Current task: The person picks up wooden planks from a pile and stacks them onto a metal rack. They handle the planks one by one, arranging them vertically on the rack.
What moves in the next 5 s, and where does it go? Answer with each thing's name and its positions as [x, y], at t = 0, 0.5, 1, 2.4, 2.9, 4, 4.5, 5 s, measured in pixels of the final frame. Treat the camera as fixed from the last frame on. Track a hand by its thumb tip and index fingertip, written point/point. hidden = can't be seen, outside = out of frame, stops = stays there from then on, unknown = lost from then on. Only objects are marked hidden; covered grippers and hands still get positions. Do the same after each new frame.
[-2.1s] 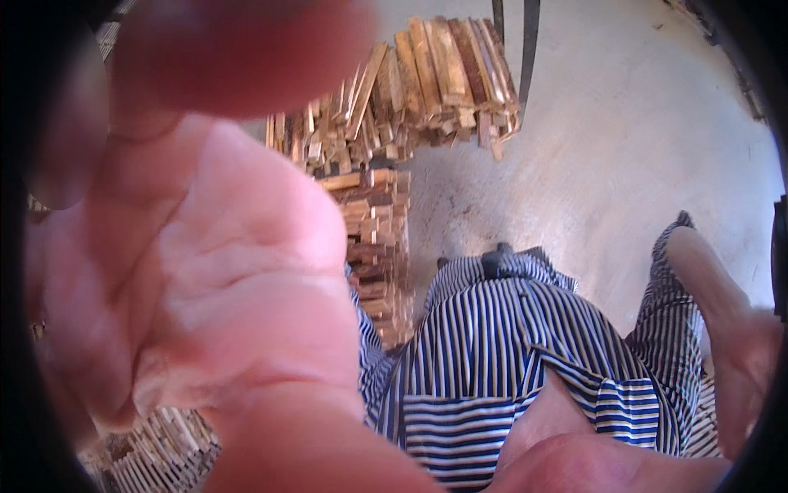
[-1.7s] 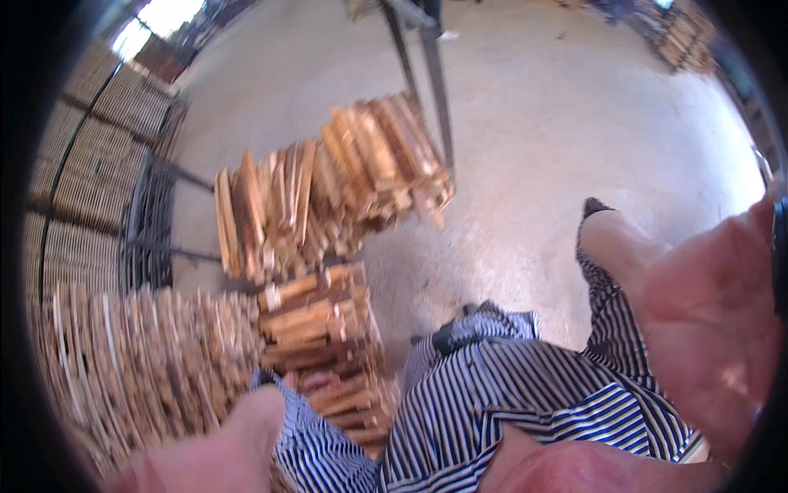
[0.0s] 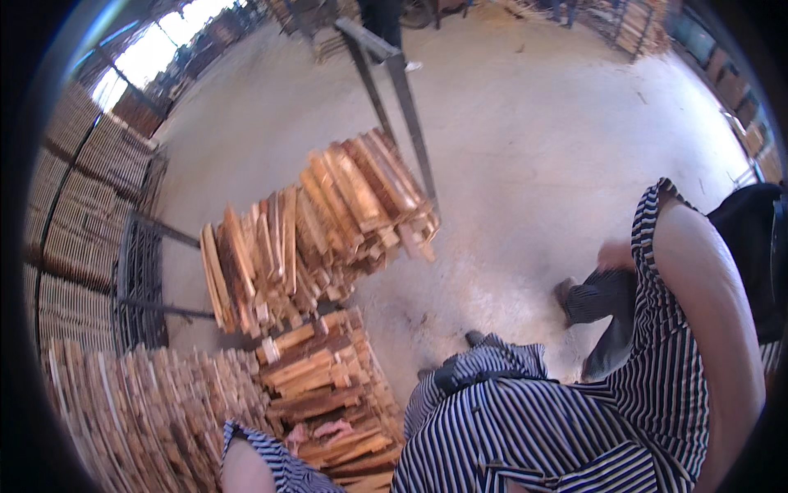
left hand: [503, 385]/[566, 277] [374, 468]/[359, 381] outside [342, 416]/[344, 417] [305, 439]/[310, 442] [329, 447]/[314, 439] [367, 462]/[360, 449] [331, 458]/[326, 456]
right hand: [720, 237]/[725, 181] [659, 349]/[657, 353] [459, 365]/[433, 354] [344, 414]/[327, 397] [347, 389]/[353, 391] [350, 442]/[318, 419] [369, 446]/[359, 429] [358, 401]/[358, 393]

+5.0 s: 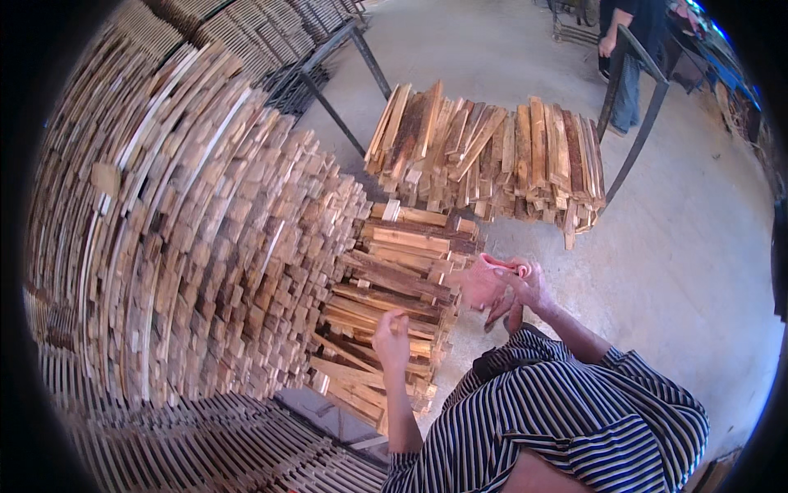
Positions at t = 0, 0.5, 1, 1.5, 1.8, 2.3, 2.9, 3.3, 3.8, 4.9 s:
left hand: [412, 315]/[408, 310] [482, 269]/[486, 273] [492, 275]/[485, 276] [457, 299]/[463, 298] [434, 279]/[446, 276] [437, 262]/[451, 254] [425, 248]/[440, 244] [508, 197]/[517, 202] [527, 183]/[539, 188] [514, 224]/[522, 225]
right hand: [500, 275]/[499, 272] [496, 297]/[496, 272] [501, 270]/[501, 265] [495, 291]/[491, 286] [459, 302]/[451, 290] [456, 302]/[446, 277] [441, 299]/[429, 272] [477, 258]/[474, 235] [505, 251]/[507, 232] [493, 266]/[488, 254]

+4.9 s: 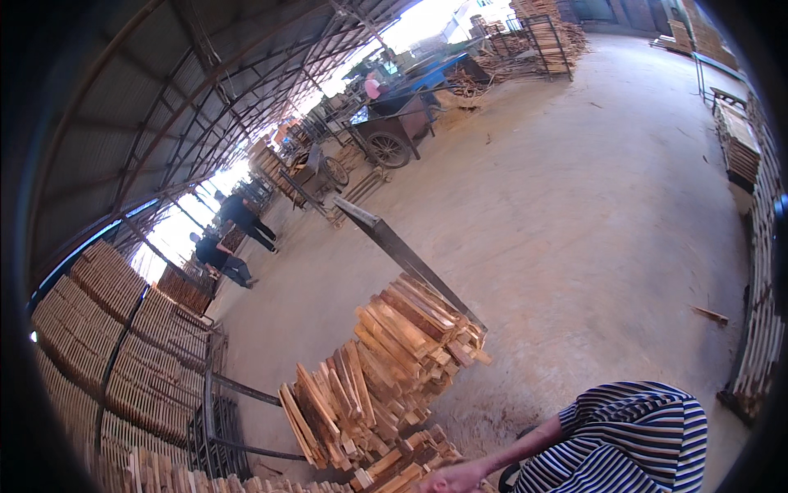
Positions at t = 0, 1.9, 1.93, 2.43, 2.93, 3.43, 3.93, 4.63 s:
left hand: [423, 443]/[431, 432] outside outside outside outside outside outside outside
right hand: outside [489, 432]/[483, 433] [496, 437]/[490, 438] [482, 402]/[487, 399] [538, 448]/[532, 442] [529, 461]/[529, 450] [527, 478]/[524, 475] outside

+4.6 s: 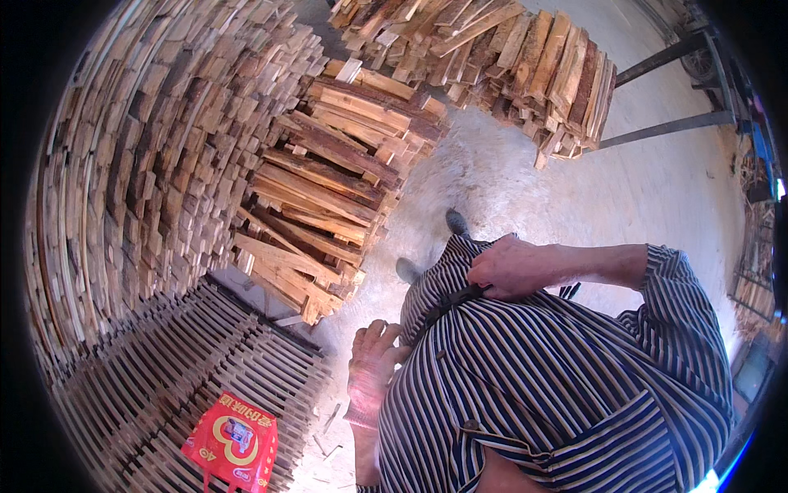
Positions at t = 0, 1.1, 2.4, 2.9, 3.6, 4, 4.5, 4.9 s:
left hand: [401, 366]/[403, 354] [400, 372]/[399, 363] [354, 369]/[337, 348] [448, 197]/[473, 178] [482, 191]/[476, 184] [514, 178]/[519, 175] [500, 170]/[494, 162] [507, 176]/[492, 168]
right hand: [487, 293]/[485, 283] [484, 305]/[483, 294] [508, 131]/[486, 135] [526, 167]/[482, 156] [524, 194]/[519, 196] [505, 187]/[503, 171] [511, 179]/[502, 168] [489, 190]/[485, 183]

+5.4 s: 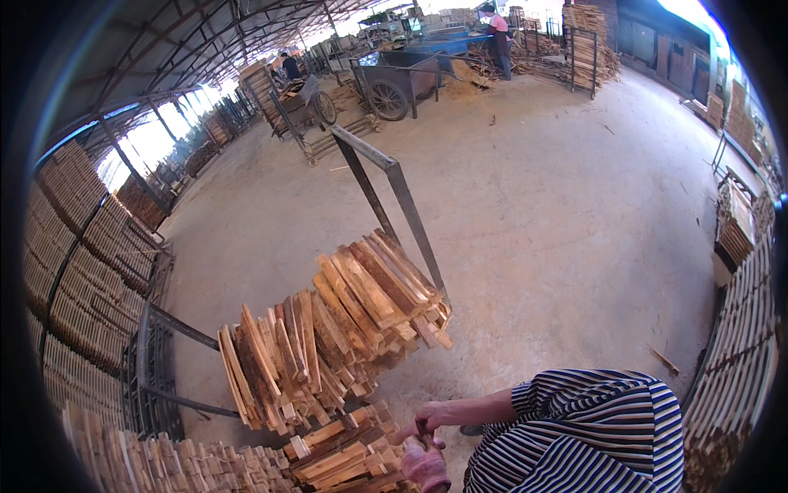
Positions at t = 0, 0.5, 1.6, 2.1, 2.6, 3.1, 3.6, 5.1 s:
left hand: [425, 437]/[419, 441] [414, 448]/[412, 454] outside outside outside outside outside outside
right hand: [421, 434]/[424, 438] [368, 448]/[359, 465] outside outside outside outside outside outside

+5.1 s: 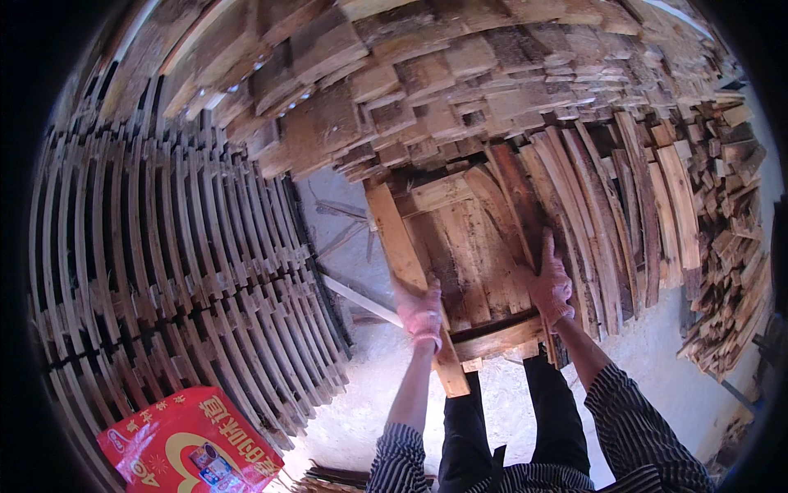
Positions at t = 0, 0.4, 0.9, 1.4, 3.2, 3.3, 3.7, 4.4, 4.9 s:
dark reddish-brown wooden plank: [529, 244] [470, 271] [393, 276] stops
tan wooden plank with dark patches: [507, 234] [507, 234] [507, 234] [523, 256] [425, 297] stops
curved brown wooden plank: hidden [541, 253] [541, 253] [541, 253] [541, 253] [541, 253] [518, 255] [440, 271] [442, 263]
left hand: [437, 283]/[391, 273] [425, 273]/[392, 264] [405, 268]/[386, 270] [408, 273]/[371, 264] [399, 267]/[379, 261] [396, 268]/[375, 262] [399, 265]/[375, 259] [392, 267]/[368, 263] [399, 262]/[377, 255]
right hand: [524, 267]/[553, 228] [470, 311]/[494, 270] [464, 285]/[491, 250] [522, 283]/[528, 250] [429, 290]/[444, 269] [431, 290]/[445, 258] [500, 256]/[510, 222] [572, 234]/[576, 209] [438, 258]/[456, 234]

